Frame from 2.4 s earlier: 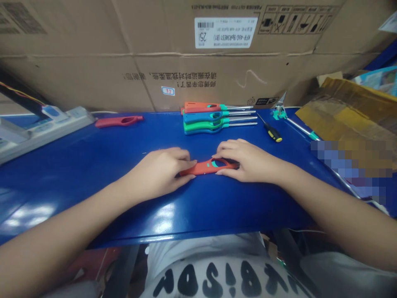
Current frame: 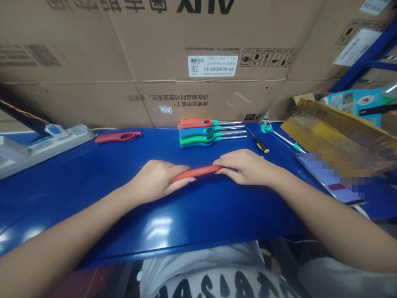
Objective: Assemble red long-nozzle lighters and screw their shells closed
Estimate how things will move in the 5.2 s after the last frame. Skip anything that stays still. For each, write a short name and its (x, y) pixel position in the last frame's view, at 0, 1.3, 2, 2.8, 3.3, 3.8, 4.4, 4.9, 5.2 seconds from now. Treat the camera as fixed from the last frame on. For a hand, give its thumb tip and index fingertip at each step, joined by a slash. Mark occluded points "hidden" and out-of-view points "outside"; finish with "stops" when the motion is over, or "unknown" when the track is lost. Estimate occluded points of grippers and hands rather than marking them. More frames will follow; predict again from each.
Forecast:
orange-red long-nozzle lighter: (205, 171) (201, 167) (202, 170) (210, 169) (210, 169) (209, 172) (209, 181) (218, 180) (221, 179)
black and yellow screwdriver: (259, 144) (259, 144) (259, 144) (259, 144) (260, 144) (268, 114) (167, 157) (209, 136) (224, 148)
small metal screw: (156, 164) (156, 164) (156, 164) (156, 164) (156, 164) (156, 164) (155, 167) (178, 160) (198, 177)
left hand: (192, 181)/(188, 175) (189, 175)/(190, 167) (191, 181)/(191, 173) (188, 177)/(191, 168) (187, 178)/(191, 168) (189, 181)/(194, 172) (194, 191)/(202, 183) (200, 194)/(210, 181) (203, 193)/(211, 176)
right hand: (218, 172)/(213, 171) (216, 166)/(215, 165) (218, 169)/(213, 168) (234, 163)/(228, 164) (257, 140)/(257, 138) (264, 114)/(262, 110) (170, 155)/(167, 154) (217, 118)/(212, 126) (234, 124)/(227, 136)

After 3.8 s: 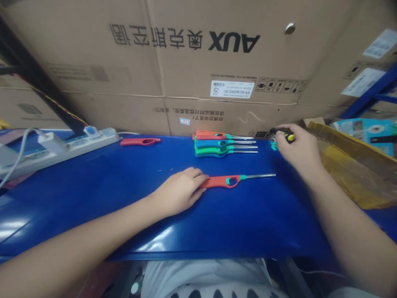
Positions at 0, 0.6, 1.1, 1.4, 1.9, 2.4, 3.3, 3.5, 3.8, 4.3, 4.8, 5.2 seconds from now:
orange-red long-nozzle lighter: (225, 181) (225, 189) (233, 189) (236, 188) stops
black and yellow screwdriver: (280, 133) (185, 163) (228, 148) (241, 159) (241, 164) (240, 165) (242, 168) (243, 168) (243, 168) (242, 177) (234, 176) (235, 164)
small metal screw: (172, 170) (170, 172) (194, 167) (212, 185) (212, 192) (213, 194) (214, 199) (214, 198) (214, 198) (216, 208) (214, 202) (216, 194)
left hand: (204, 187)/(208, 180) (208, 198)/(216, 191) (214, 201)/(224, 189) (217, 201)/(225, 185) (219, 195)/(222, 194) (218, 200)/(220, 198) (220, 205)/(221, 203) (220, 204)/(221, 202) (220, 203)/(221, 202) (220, 214)/(218, 214) (217, 209)/(217, 210) (218, 201)/(217, 201)
right hand: (277, 133)/(275, 129) (192, 161)/(188, 161) (240, 134)/(232, 140) (252, 140)/(244, 150) (249, 141)/(241, 155) (247, 146)/(241, 155) (252, 148)/(245, 159) (253, 148)/(245, 159) (254, 148)/(246, 159) (244, 166)/(234, 172) (218, 185)/(207, 160) (225, 171)/(225, 145)

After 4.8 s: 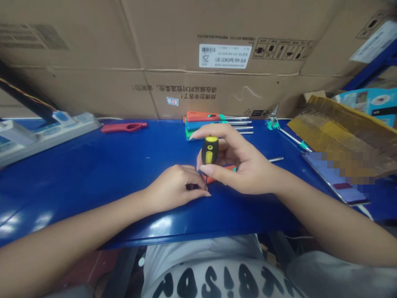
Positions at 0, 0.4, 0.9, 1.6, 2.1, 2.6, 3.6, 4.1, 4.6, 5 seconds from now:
black and yellow screwdriver: (209, 157) (219, 148) (224, 142) (219, 146) (216, 147) (218, 152) (221, 149) stops
small metal screw: (205, 188) (207, 178) (208, 174) (207, 173) (208, 173) hidden hidden hidden hidden hidden
left hand: (209, 194)/(209, 195) (210, 187)/(209, 186) (210, 191)/(211, 177) (206, 184)/(211, 172) (205, 185)/(212, 173) (207, 185)/(212, 176) (207, 186)/(214, 176) (207, 185)/(217, 170) stops
right hand: (205, 171)/(191, 142) (213, 154)/(213, 123) (216, 149)/(218, 115) (212, 155)/(211, 123) (210, 162)/(205, 125) (208, 165)/(205, 133) (215, 155)/(207, 133) (229, 139)/(209, 119) (221, 141)/(211, 125) (221, 142)/(215, 127)

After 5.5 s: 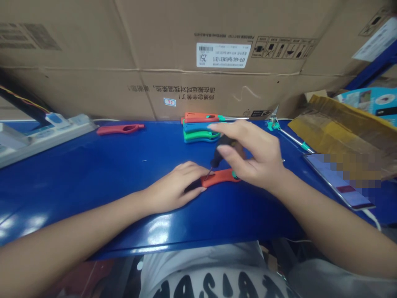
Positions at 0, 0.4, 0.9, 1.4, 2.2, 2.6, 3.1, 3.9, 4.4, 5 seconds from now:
orange-red long-nozzle lighter: (227, 175) (227, 176) (227, 176) (227, 176) (227, 175) (227, 176) (223, 178) (231, 173) (209, 104) (210, 114)
black and yellow screwdriver: (219, 153) (217, 152) (216, 150) (221, 154) (212, 152) (214, 154) (223, 155) (278, 118) (273, 131) (261, 135)
left hand: (206, 189)/(214, 177) (206, 190)/(216, 176) (205, 190)/(215, 177) (206, 189)/(214, 177) (206, 189)/(215, 178) (206, 189)/(214, 176) (206, 188)/(214, 179) (210, 178)/(211, 174) (190, 115)/(189, 115) (194, 116)/(193, 116)
right hand: (219, 148)/(208, 132) (221, 147)/(206, 131) (216, 149)/(202, 122) (214, 156)/(207, 141) (223, 147)/(200, 130) (218, 150)/(201, 136) (205, 164)/(202, 145) (267, 116)/(266, 114) (269, 135)/(265, 132) (260, 142)/(253, 138)

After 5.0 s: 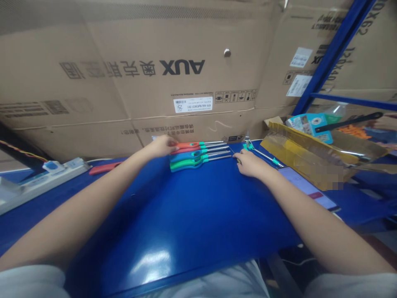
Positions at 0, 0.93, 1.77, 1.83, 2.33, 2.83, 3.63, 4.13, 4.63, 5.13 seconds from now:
red lighter shell half: (104, 168) (110, 167) (108, 167) (110, 164) (192, 198) (194, 193) stops
red lighter shell half: (104, 171) (110, 170) (108, 170) (110, 167) (192, 202) (194, 196) stops
left hand: (178, 148)/(179, 148) (118, 174)/(117, 162) (116, 171)/(113, 171) (117, 169)/(115, 169) (188, 201)/(194, 196) (193, 199)/(198, 187) (188, 199)/(192, 188) (188, 199)/(191, 188) stops
right hand: (238, 163)/(233, 160) (217, 171)/(211, 167) (213, 176)/(208, 172) (213, 176)/(207, 171) (213, 175)/(206, 170) (213, 175)/(207, 170) (205, 198)/(202, 189) (204, 198)/(203, 188) (206, 196)/(203, 188) (206, 193)/(202, 189)

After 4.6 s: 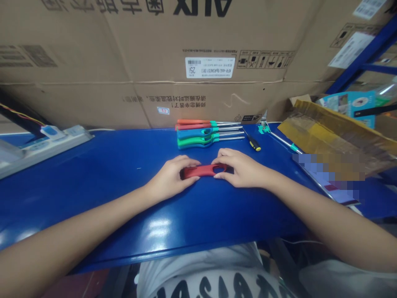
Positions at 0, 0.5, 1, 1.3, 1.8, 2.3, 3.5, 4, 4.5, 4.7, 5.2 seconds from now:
red lighter shell half: (204, 170) (204, 169) (204, 167) (206, 164) (216, 164) (208, 182) (207, 176) (207, 176) (204, 174) (199, 176) (185, 182)
red lighter shell half: (204, 173) (204, 173) (204, 172) (205, 171) (199, 162) (204, 162) (204, 162) (204, 162) (201, 161) (197, 162) (187, 167)
metal lighter nozzle with green collar and wires: (287, 143) (287, 143) (287, 143) (287, 143) (287, 143) (287, 143) (285, 140) (279, 139) (281, 124) (268, 124) (227, 150)
left hand: (199, 176)/(201, 166) (200, 176)/(201, 166) (200, 175)/(202, 163) (200, 175)/(200, 164) (191, 169)/(196, 155) (195, 167)/(198, 158) (186, 173)/(198, 167) (203, 186)/(201, 175) (198, 180)/(198, 175) (191, 183)/(193, 178) (174, 190)/(182, 182)
right hand: (215, 176)/(212, 168) (215, 174)/(211, 169) (216, 165)/(213, 169) (218, 159)/(216, 162) (223, 156)/(224, 164) (215, 173)/(220, 172) (273, 132)/(271, 127) (267, 138)/(278, 130) (270, 127)/(278, 122) (257, 124)/(264, 125) (219, 149)/(226, 155)

